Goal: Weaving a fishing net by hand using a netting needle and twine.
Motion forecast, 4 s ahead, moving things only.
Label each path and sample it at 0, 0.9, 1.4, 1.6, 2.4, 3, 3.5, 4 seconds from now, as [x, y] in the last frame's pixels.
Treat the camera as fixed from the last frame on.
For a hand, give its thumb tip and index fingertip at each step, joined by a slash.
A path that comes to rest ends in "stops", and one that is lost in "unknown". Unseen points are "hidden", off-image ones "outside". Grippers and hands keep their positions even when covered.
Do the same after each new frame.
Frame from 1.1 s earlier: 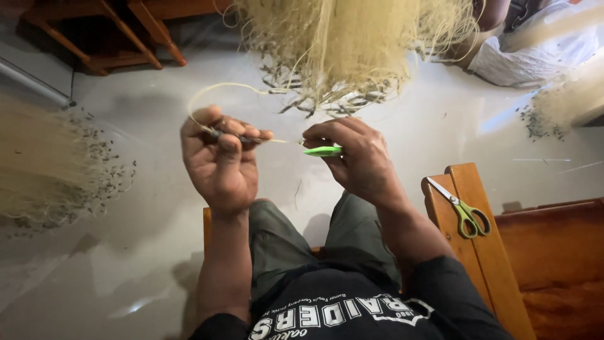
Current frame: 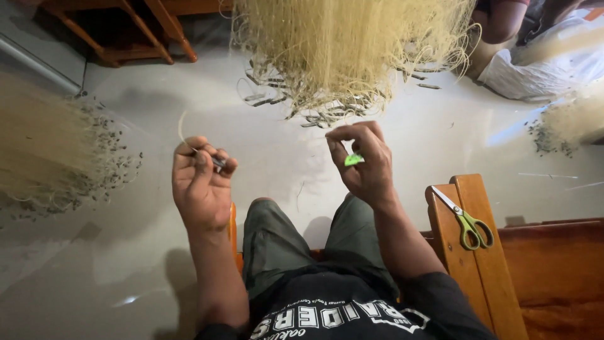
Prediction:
green netting needle: [354, 160] [316, 155] [396, 162] [421, 168] [430, 196] [454, 203] [523, 249] [536, 223]
pale twine with lead sinkers: [215, 161] [229, 182] [252, 169] [282, 172] [380, 185] [392, 184] [418, 163] [427, 176]
left hand: [202, 152]/[198, 143] [208, 169]/[215, 162] [229, 163]/[232, 158] [264, 165]/[265, 160] [382, 188]/[373, 185] [367, 157]/[380, 162] [378, 91]/[386, 85] [356, 158]/[351, 147]
right hand: [332, 140]/[330, 137] [308, 136]/[289, 136] [381, 145]/[380, 140] [412, 148]/[409, 144] [411, 179]/[398, 172] [443, 178]/[432, 174] [496, 208]/[485, 206] [545, 196]/[532, 188]

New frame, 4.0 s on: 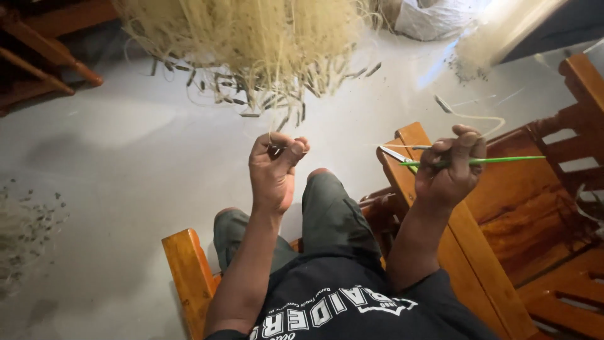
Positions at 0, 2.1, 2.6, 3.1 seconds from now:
green netting needle: [472, 161] hidden [506, 92] [464, 103]
yellowish nylon fishing net: [250, 47] outside [252, 22] [240, 35]
left hand: [296, 149]/[287, 139] [274, 42]/[270, 28] [88, 263]/[123, 251] outside

